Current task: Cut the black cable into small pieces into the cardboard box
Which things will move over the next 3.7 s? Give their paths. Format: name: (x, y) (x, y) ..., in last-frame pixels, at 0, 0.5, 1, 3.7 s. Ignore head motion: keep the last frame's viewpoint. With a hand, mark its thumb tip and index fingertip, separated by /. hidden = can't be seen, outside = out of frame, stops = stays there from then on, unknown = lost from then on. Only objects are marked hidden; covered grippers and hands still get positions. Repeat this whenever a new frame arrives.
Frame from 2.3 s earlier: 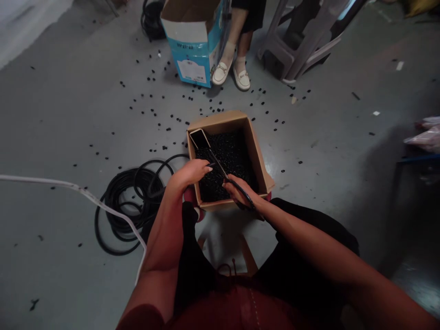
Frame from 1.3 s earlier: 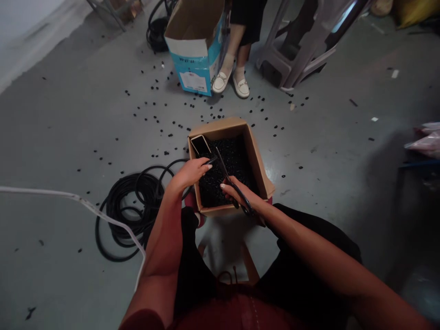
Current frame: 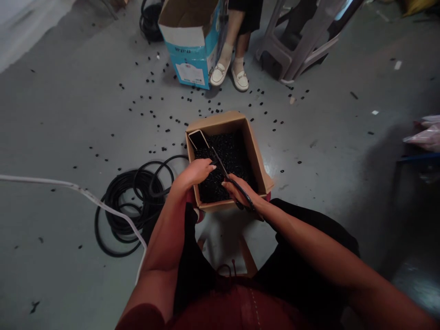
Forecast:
black-handled scissors: hidden (229, 181) (237, 192) hidden
coiled black cable: (134, 204) (135, 206) (116, 230) outside
left hand: (214, 166)/(211, 172) (211, 168)/(209, 173) (205, 175)/(209, 171) (122, 254)/(128, 256)

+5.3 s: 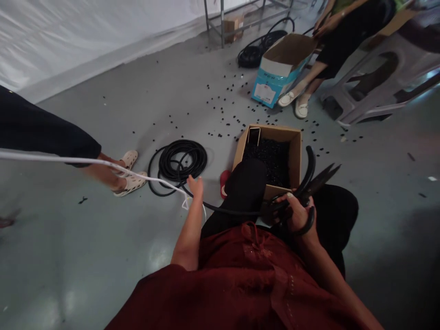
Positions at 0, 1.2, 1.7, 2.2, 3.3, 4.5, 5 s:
black-handled scissors: (305, 194) (303, 184) (288, 192) (282, 184) (284, 172) (282, 176) (282, 177)
coiled black cable: (182, 163) (198, 162) (209, 158) (220, 156) stops
left hand: (206, 175)/(204, 171) (267, 204)/(270, 195) (261, 168)/(263, 162) (268, 166)/(271, 160) (281, 159)/(277, 157) (278, 158)/(276, 152) (278, 157)/(276, 153)
right hand: (287, 193)/(292, 190) (287, 181)/(294, 180) (280, 192)/(278, 189) (274, 192)/(274, 184) (279, 177)/(277, 176) (277, 179)/(275, 180) (276, 179)/(274, 181)

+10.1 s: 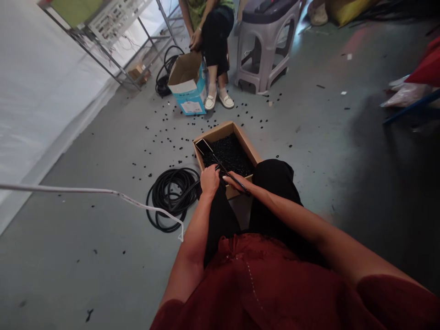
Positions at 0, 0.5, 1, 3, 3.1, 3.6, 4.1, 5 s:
right hand: (223, 179)/(225, 179) (229, 176)/(230, 177) (230, 177)/(232, 179) (229, 178)/(230, 178) (230, 178)/(230, 178) (232, 179)/(231, 179) (232, 179)/(232, 180) (225, 178)/(229, 181)

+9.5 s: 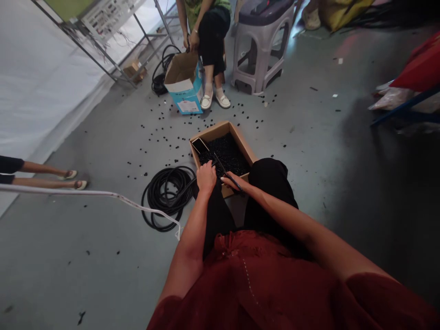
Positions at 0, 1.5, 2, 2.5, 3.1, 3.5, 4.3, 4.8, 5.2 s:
right hand: (221, 180)/(224, 180) (224, 179)/(227, 181) (226, 179)/(227, 180) (227, 173)/(229, 177) (226, 172)/(227, 180) (221, 180)/(221, 174) stops

